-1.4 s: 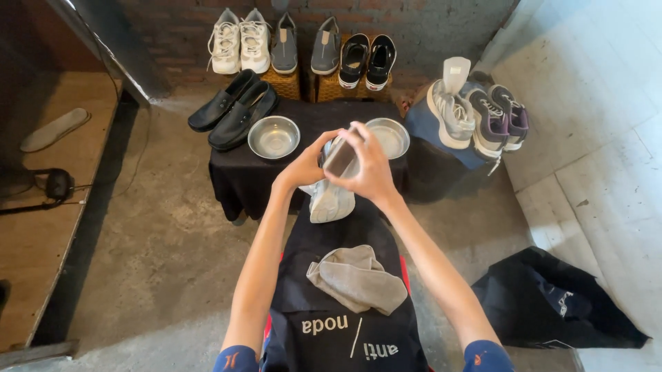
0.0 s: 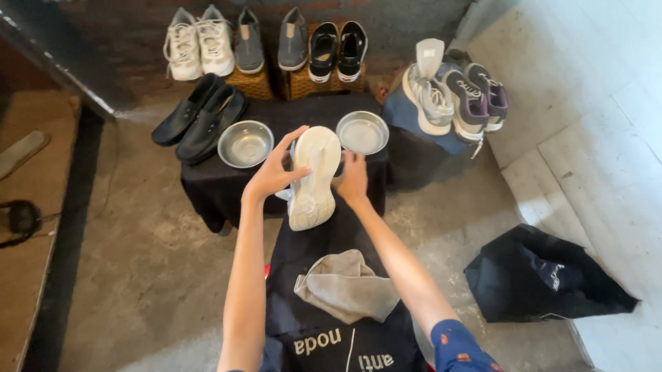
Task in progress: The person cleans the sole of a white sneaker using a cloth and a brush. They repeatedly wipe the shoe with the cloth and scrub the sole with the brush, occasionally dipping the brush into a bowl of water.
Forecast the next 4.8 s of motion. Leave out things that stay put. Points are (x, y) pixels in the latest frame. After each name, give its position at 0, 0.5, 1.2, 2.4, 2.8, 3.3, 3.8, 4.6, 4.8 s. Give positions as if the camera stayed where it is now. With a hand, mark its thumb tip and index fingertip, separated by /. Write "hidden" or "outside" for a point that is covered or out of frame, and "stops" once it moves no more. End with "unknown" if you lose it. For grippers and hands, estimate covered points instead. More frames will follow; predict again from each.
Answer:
gray cloth: (346, 286) (346, 286) (346, 286) (337, 146) (329, 152) (329, 146) (332, 163) (335, 178) (336, 196)
left hand: (312, 172)/(307, 128) (311, 170)/(309, 129) (316, 158)/(314, 114) (330, 161)/(320, 117) (327, 136)/(325, 121) (309, 135)/(321, 130) (329, 143)/(333, 133) (330, 135)/(339, 126) (329, 134)/(339, 126)
right hand: (332, 180)/(341, 152) (332, 157)/(334, 149) (345, 205)/(345, 199) (323, 135)/(338, 129) (317, 146)/(329, 123) (314, 141)/(327, 136) (323, 166)/(335, 154) (337, 171)/(332, 158) (341, 177)/(335, 167)

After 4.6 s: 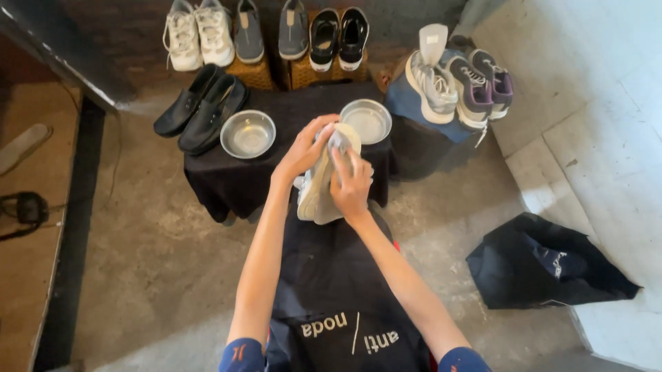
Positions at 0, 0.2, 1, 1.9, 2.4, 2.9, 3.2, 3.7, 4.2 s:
white sneaker: (323, 176) (324, 172) (324, 168) (319, 165) (314, 165) (315, 166) (313, 172) (321, 168) (319, 170)
gray cloth: (337, 170) (338, 189) (340, 203) (333, 208) (317, 206) (345, 200) (334, 153) (336, 209) (355, 173)
left hand: (333, 127)/(342, 118) (332, 126)/(342, 118) (328, 116)/(338, 110) (318, 118)/(326, 109) (314, 116)/(317, 105) (311, 117)/(317, 107) (329, 125)/(331, 108) (335, 132)/(331, 106) (332, 135)/(325, 106)
right hand: (339, 164)/(334, 151) (343, 170)/(337, 159) (342, 187)/(336, 180) (332, 213)/(320, 201) (307, 208)/(308, 188) (340, 174)/(344, 160) (326, 141)/(333, 125) (326, 210)/(323, 191) (358, 151)/(363, 131)

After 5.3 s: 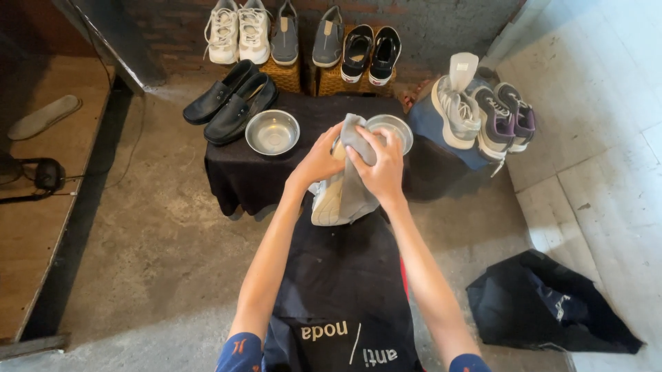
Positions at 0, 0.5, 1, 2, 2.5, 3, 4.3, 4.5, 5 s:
brown scrub brush: hidden hidden hidden hidden hidden hidden hidden (372, 153) (401, 136)
gray cloth: (356, 165) (362, 175) (344, 213) (351, 195) (366, 220) (359, 257) stops
left hand: (356, 165)/(349, 122) (362, 166)/(367, 128) (356, 146)/(350, 114) (353, 150)/(342, 110) (344, 141)/(332, 107) (339, 140)/(327, 106) (339, 146)/(327, 107) (339, 151)/(329, 106) (345, 157)/(337, 110)
right hand: (347, 148)/(357, 127) (371, 153)/(374, 140) (339, 220)/(331, 202) (335, 178)/(342, 161) (344, 244)/(340, 228) (366, 194)/(365, 189) (348, 148)/(352, 133) (357, 157)/(384, 143) (391, 132)/(408, 130)

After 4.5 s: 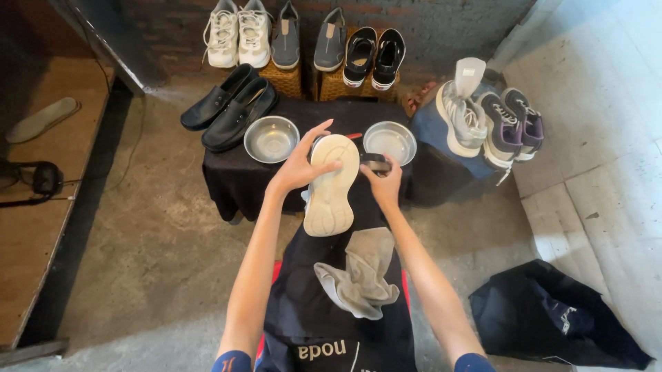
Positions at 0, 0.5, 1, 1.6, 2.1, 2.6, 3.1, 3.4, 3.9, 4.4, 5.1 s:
brown scrub brush: (374, 163) (404, 145) (390, 144) (397, 143) (400, 142) (404, 141) (405, 141) (406, 137) (382, 150) (354, 161) (362, 150)
left hand: (341, 166)/(330, 119) (347, 173)/(338, 124) (349, 172)/(339, 126) (352, 173)/(344, 128) (353, 172)/(350, 136) (353, 172)/(351, 142) (348, 172)/(350, 143) (345, 181)/(347, 142) (348, 185)/(346, 135) (347, 186)/(350, 133) (349, 186)/(352, 133)
right hand: (360, 167)/(387, 153) (394, 142)/(412, 139) (375, 148)/(401, 133) (382, 141)/(410, 131) (383, 145)/(411, 127) (386, 141)/(419, 127) (388, 144)/(419, 127) (388, 139)/(418, 123) (362, 164)/(392, 128) (335, 176)/(361, 134) (344, 164)/(365, 123)

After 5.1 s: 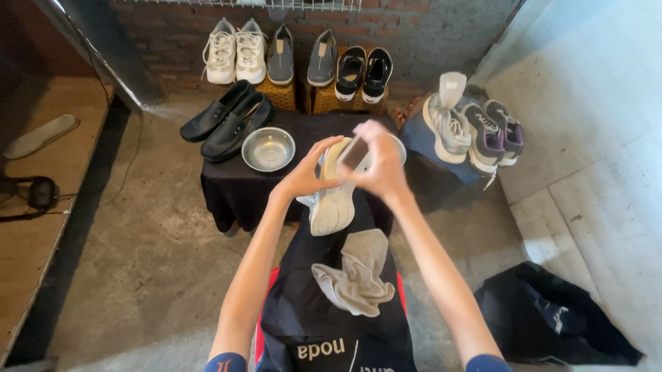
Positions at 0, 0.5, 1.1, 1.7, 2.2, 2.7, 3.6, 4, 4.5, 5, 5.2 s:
brown scrub brush: (354, 153) (361, 149) (372, 140) (346, 172) (376, 140) (352, 163) (363, 141) (367, 137) (344, 157) (342, 160) (355, 145)
right hand: (337, 166)/(355, 128) (344, 157)/(367, 126) (352, 151)/(380, 117) (332, 194)/(343, 151) (358, 146)/(388, 120) (331, 173)/(356, 141) (342, 153)/(367, 118) (350, 144)/(375, 115) (326, 170)/(344, 132) (326, 177)/(339, 136) (338, 152)/(360, 122)

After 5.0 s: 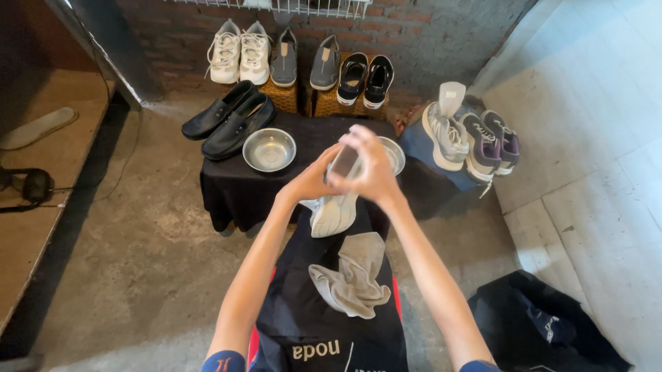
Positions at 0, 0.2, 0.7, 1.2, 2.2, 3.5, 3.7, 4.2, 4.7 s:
brown scrub brush: (343, 162) (357, 148) (338, 170) (368, 151) (353, 174) (377, 149) (350, 172) (351, 166) (371, 142)
right hand: (327, 179)/(342, 138) (340, 154)/(362, 126) (324, 193)/(332, 151) (350, 161)/(375, 131) (335, 192)/(351, 155) (357, 156)/(383, 131) (328, 186)/(351, 151) (331, 184)/(349, 146) (353, 150)/(379, 126)

